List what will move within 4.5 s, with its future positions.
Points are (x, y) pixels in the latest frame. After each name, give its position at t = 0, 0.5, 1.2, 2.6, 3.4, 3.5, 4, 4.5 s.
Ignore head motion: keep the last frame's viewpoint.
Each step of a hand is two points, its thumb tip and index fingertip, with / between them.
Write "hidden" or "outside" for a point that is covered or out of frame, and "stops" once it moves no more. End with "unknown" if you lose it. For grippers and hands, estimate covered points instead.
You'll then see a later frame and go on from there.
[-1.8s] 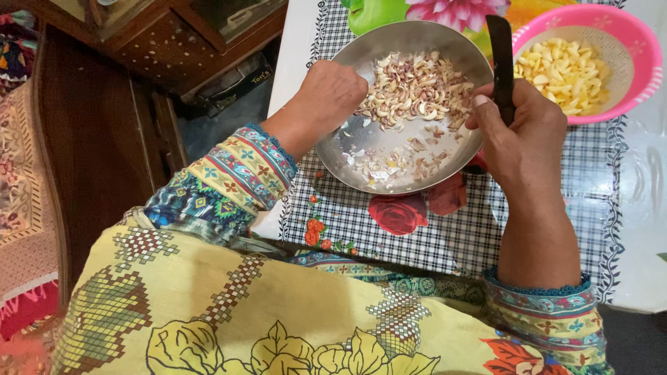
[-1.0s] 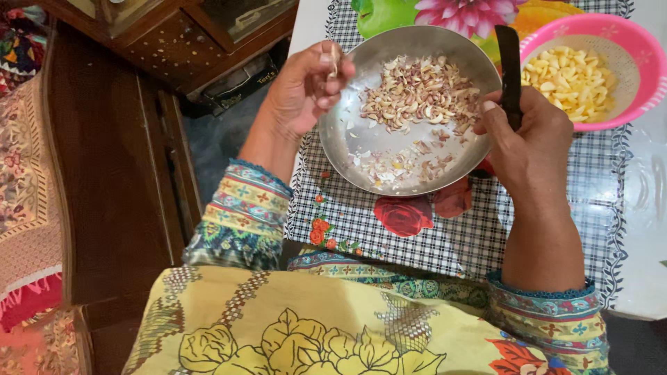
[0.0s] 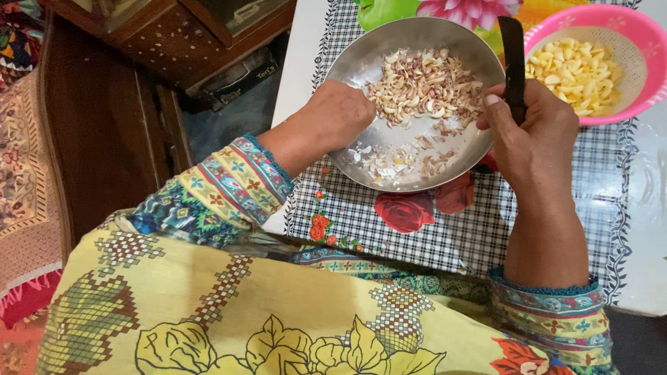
black kitchen knife: (515, 71) (519, 64) (519, 96) (413, 35) (416, 63) (419, 62) (430, 71) (444, 79)
handful of garlic cloves: (384, 83) (405, 96) (451, 114) (401, 52) (411, 87) (411, 87) (418, 93) (402, 92)
left hand: (360, 113)/(357, 115) (406, 104)/(410, 107) (445, 107)/(453, 106) (389, 49)/(398, 54) (400, 77)/(403, 85) (401, 84)/(403, 85) (411, 98)/(411, 97) (405, 96)/(411, 98)
right hand: (491, 98)/(491, 97) (499, 89)/(497, 85) (471, 116)/(480, 109) (401, 67)/(405, 40) (413, 90)/(417, 94) (416, 90)/(417, 96) (423, 101)/(430, 97) (442, 116)/(451, 95)

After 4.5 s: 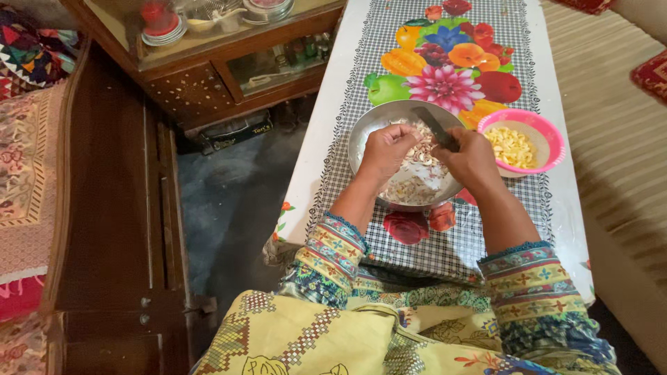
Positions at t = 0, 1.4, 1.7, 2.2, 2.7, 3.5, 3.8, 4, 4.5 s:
black kitchen knife: (439, 131) (453, 127) (451, 124) (449, 125) (461, 129) (459, 130) (463, 131) (482, 130) (536, 108)
handful of garlic cloves: (416, 133) (427, 142) (424, 140) (425, 143) (429, 138) (428, 139) (419, 143) (413, 146) (399, 154)
left hand: (418, 135)/(420, 138) (423, 140)/(424, 146) (421, 138)/(421, 143) (420, 142)/(422, 148) (419, 135)/(423, 138) (422, 137)/(427, 141) (414, 134)/(418, 137) (407, 150)/(404, 154) (388, 138)/(406, 136)
right hand: (436, 153)/(442, 142) (435, 143)/(436, 137) (435, 141)/(433, 135) (432, 143)/(433, 138) (448, 134)/(447, 132) (438, 142)/(439, 136) (448, 135)/(446, 134) (465, 136)/(467, 132) (519, 132)/(523, 123)

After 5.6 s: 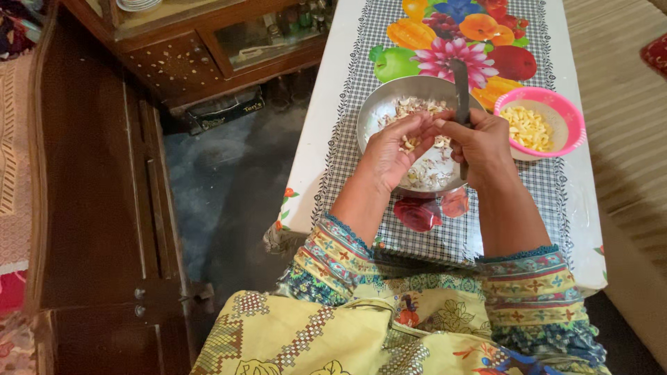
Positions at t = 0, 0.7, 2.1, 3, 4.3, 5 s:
black kitchen knife: (462, 106) (442, 107) (451, 121) (461, 121) (574, 92) (472, 117)
handful of garlic cloves: (409, 143) (422, 135) (424, 138) (426, 141) (401, 140) (412, 142)
left hand: (415, 119)/(423, 115) (424, 117)/(429, 113) (429, 128)/(435, 124) (431, 131)/(437, 126) (392, 111)/(418, 114) (375, 111)/(420, 113)
right hand: (439, 123)/(443, 119) (438, 124)/(436, 130) (443, 128)/(457, 138) (450, 132)/(455, 122) (549, 112)/(549, 112) (455, 134)/(454, 126)

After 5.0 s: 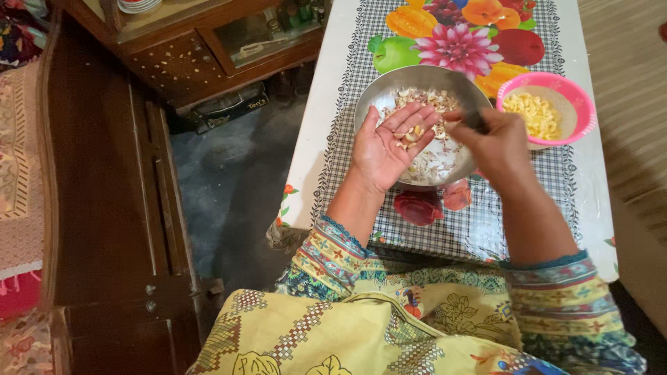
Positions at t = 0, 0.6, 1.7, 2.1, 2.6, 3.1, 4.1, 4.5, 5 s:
black kitchen knife: (471, 108) (445, 111) (440, 109) (441, 109) (443, 109) (450, 108) (471, 113) (473, 106) (483, 109)
handful of garlic cloves: (411, 136) (404, 142) (433, 126) (436, 126) (438, 125) (444, 125) (442, 124) (442, 128) (446, 131)
left hand: (371, 106)/(418, 106) (387, 111)/(417, 113) (429, 123)/(432, 122) (432, 122)/(436, 121) (427, 124)/(433, 120) (429, 125)/(439, 121) (434, 123)/(440, 113) (436, 126)/(435, 122) (441, 134)/(444, 123)
right hand: (454, 127)/(453, 119) (428, 136)/(430, 130) (440, 127)/(436, 131) (444, 125)/(440, 137) (446, 124)/(440, 135) (455, 122)/(444, 137) (451, 125)/(448, 121) (447, 132)/(448, 125) (453, 131)/(455, 130)

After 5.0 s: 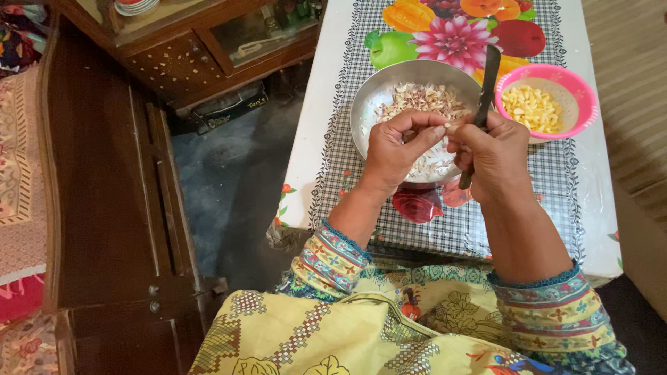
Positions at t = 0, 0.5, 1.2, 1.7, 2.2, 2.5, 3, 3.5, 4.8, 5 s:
black kitchen knife: (484, 106) (462, 109) (445, 118) (450, 122) (477, 107) (564, 70) (597, 165) (635, 136) (488, 135) (509, 128)
handful of garlic cloves: (446, 129) (440, 130) (417, 126) (404, 118) (441, 125) hidden hidden hidden (456, 130) (461, 132)
left hand: (441, 133)/(444, 121) (436, 128)/(437, 131) (414, 128)/(415, 131) (401, 120)/(401, 121) (434, 125)/(439, 127) (414, 113)/(420, 116) (441, 135)/(445, 134) (432, 138)/(437, 138) (452, 125)/(453, 130) (448, 128)/(455, 131)
right hand: (454, 129)/(455, 128) (444, 136)/(445, 132) (438, 145)/(443, 138) (449, 148)/(444, 138) (447, 130)/(448, 119) (535, 101)/(534, 95) (606, 116)/(605, 113) (592, 121)/(593, 121) (461, 142)/(471, 129) (471, 134)/(473, 130)

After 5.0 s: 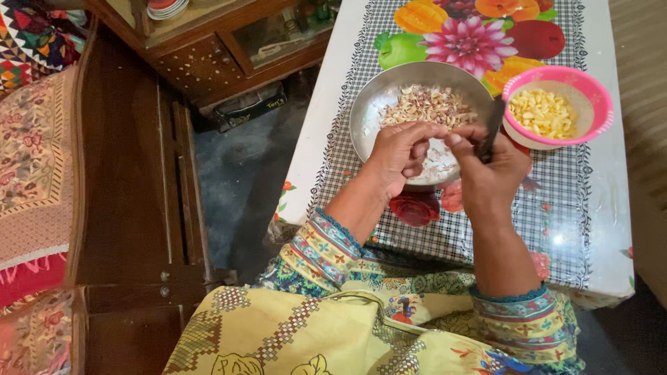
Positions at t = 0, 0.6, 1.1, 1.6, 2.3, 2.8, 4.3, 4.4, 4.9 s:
black kitchen knife: (492, 129) (478, 111) (457, 115) (461, 119) (462, 107) (464, 120) (468, 116) (466, 116) (481, 124)
handful of garlic cloves: (445, 133) (441, 128) (450, 133) (424, 127) (399, 127) (428, 142) (409, 160) (413, 160) (437, 145)
left hand: (432, 129)/(441, 132) (436, 130)/(438, 130) (441, 135)/(446, 130) (424, 130)/(426, 126) (395, 131)/(400, 137) (426, 140)/(433, 144) (415, 136)/(429, 130) (425, 138)/(433, 134) (434, 138)/(441, 142)
right hand: (454, 135)/(457, 132) (457, 143)/(461, 129) (455, 139)/(445, 140) (461, 140)/(458, 150) (450, 131)/(454, 119) (439, 147)/(446, 143) (443, 132)/(446, 129) (441, 134)/(444, 131) (454, 139)/(451, 128)

